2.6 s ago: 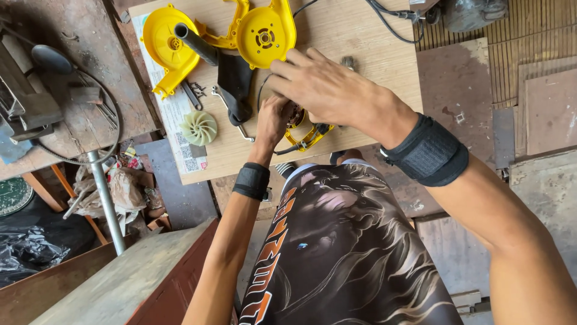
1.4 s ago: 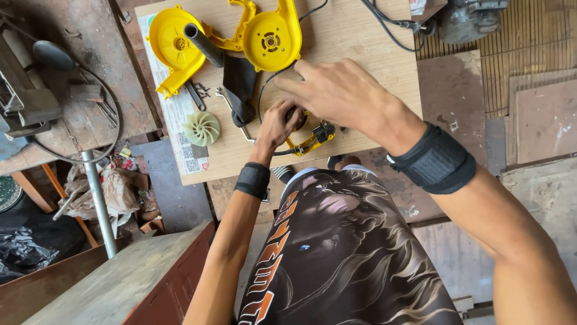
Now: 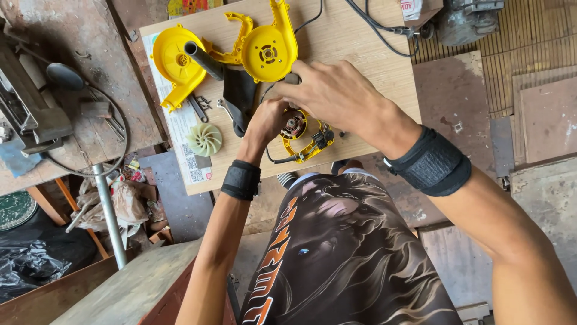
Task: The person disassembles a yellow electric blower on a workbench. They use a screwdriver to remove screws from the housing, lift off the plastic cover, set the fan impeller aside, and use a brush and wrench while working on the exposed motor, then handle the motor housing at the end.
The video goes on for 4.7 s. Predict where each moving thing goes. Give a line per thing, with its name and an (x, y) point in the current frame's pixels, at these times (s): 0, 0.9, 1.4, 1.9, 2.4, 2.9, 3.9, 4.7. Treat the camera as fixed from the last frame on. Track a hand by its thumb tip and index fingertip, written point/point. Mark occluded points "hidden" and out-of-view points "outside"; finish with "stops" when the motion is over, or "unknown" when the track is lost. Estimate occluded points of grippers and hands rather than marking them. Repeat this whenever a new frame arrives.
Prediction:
wooden-handled screwdriver: (291, 80) (317, 96) (382, 62) (399, 61) (364, 66) (295, 125) (264, 145) (257, 137)
yellow housing with exposed motor: (304, 134) (306, 136) (310, 127) (311, 126) (311, 126) (296, 137) (291, 143) (296, 129)
left hand: (295, 114)/(292, 108) (296, 118)/(299, 114) (303, 125)/(298, 119) (281, 75)/(271, 77) (269, 104)/(272, 93) (296, 150)/(283, 120) (299, 149)/(282, 117) (308, 142)/(284, 109)
right hand: (286, 101)/(283, 86) (315, 102)/(319, 89) (382, 70)/(388, 53) (396, 70)/(401, 56) (361, 75)/(368, 58) (299, 127)/(307, 113) (266, 146)/(275, 134) (252, 131)/(262, 128)

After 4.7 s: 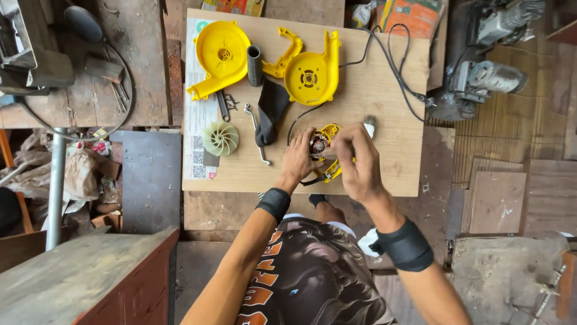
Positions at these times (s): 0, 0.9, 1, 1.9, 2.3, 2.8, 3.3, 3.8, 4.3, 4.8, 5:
wooden-handled screwdriver: (330, 153) (330, 153) (330, 156) (342, 158) (335, 162) (334, 163) (338, 160) (330, 154) (337, 160) (337, 161) hidden
yellow housing with exposed motor: (325, 152) (325, 146) (325, 147) (330, 153) (329, 152) (327, 153) (328, 153) (327, 155) (327, 157) (333, 167) (333, 170)
left hand: (324, 166)/(312, 128) (321, 160)/(315, 125) (320, 160)/(316, 124) (323, 163)/(322, 125) (320, 163)/(320, 123) (324, 159)/(309, 130) (322, 160)/(310, 130) (321, 160)/(307, 128) (318, 160)/(306, 129) (317, 161)/(321, 150) (319, 157)/(322, 149)
right hand: (332, 146)/(334, 145) (365, 147)/(363, 161) (351, 166)/(355, 169) (349, 153)/(361, 145) (366, 170)/(340, 161) (340, 163)/(349, 152) (339, 154)/(355, 144) (331, 163)/(329, 142) (364, 164)/(340, 166) (328, 165)/(340, 136) (334, 163)/(343, 151)

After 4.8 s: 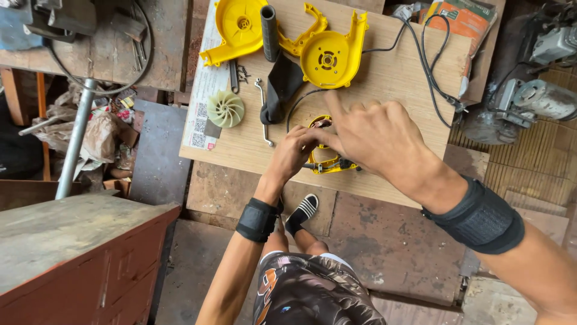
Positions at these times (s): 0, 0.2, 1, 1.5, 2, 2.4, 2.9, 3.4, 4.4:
wooden-handled screwdriver: (326, 132) hidden hidden hidden hidden hidden (342, 131) (444, 104) (436, 102)
left hand: (316, 146)/(322, 134) (319, 141)/(322, 132) (316, 143)/(324, 134) (321, 141)/(319, 132) (319, 142)/(325, 136) (321, 142)/(317, 128) (314, 142)/(312, 129) (307, 144)/(305, 137) (312, 152)/(312, 137)
right hand: (315, 135)/(335, 102) (323, 134)/(337, 123) (344, 139)/(319, 125) (341, 140)/(328, 123) (349, 143)/(326, 127) (342, 137)/(340, 116) (354, 154)/(325, 138) (470, 130)/(454, 118) (454, 122)/(452, 107)

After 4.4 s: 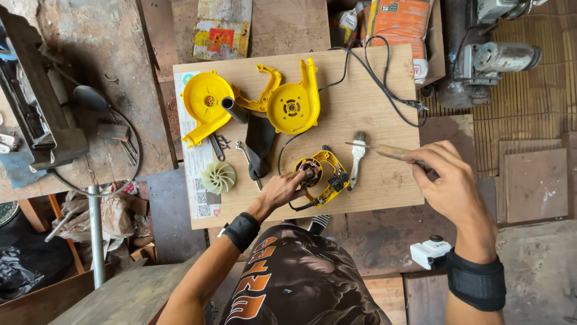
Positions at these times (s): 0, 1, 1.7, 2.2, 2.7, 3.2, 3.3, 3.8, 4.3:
wooden-handled screwdriver: (393, 153) (401, 181) (357, 205) (343, 204) (336, 206) (333, 206) (330, 208) (321, 220) (311, 224)
yellow housing with exposed motor: (320, 178) (321, 174) (314, 160) (314, 162) (317, 165) (316, 168) (315, 168) (315, 162) (314, 170)
left hand: (306, 190)/(302, 177) (292, 154)/(293, 144) (320, 189)/(313, 181) (320, 194)/(313, 184) (319, 192)/(317, 187) (321, 197)/(317, 189) (321, 202)/(317, 185) (312, 197)/(313, 184) (312, 201)/(315, 190)
right hand: (413, 167)/(407, 156) (402, 187)/(420, 176) (356, 209)/(364, 193) (343, 209)/(353, 194) (337, 210)/(348, 197) (330, 209)/(341, 197) (325, 210)/(336, 197) (336, 229)/(326, 216) (330, 229)/(316, 222)

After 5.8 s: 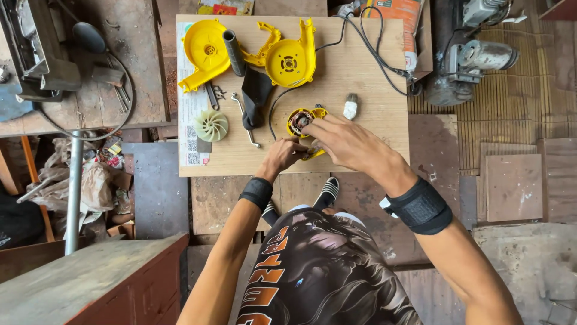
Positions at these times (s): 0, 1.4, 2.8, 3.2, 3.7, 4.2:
wooden-handled screwdriver: (316, 144) (320, 138) (366, 131) (399, 152) (393, 144) (365, 132)
yellow housing with exposed motor: (307, 130) (314, 124) (321, 129) (322, 134) (322, 134) (317, 122)
left hand: (306, 154)/(307, 150) (310, 149)/(312, 145) (321, 145)/(314, 135) (306, 94)/(297, 92) (297, 92)/(298, 84) (320, 151)/(315, 136)
right hand: (321, 146)/(307, 124) (323, 140)/(319, 128) (372, 139)/(370, 125) (398, 157)/(412, 141) (397, 148)/(414, 137) (363, 135)/(379, 122)

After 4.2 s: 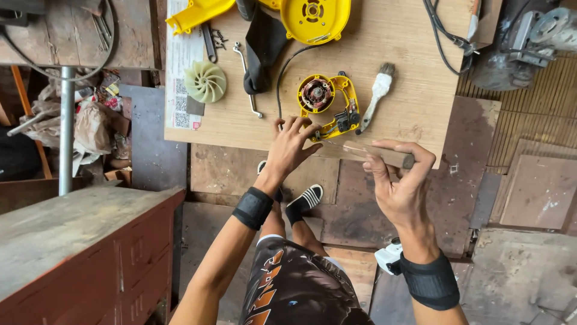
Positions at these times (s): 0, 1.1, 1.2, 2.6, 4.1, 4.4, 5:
wooden-handled screwdriver: (377, 155) (365, 157) (360, 156) (322, 158) (316, 161) (333, 154) (335, 156)
right hand: (373, 159)/(399, 147) (361, 159)/(383, 147) (358, 161)/(376, 147) (342, 172)/(327, 148) (318, 168)/(326, 145) (335, 154)/(357, 154) (335, 163)/(350, 152)

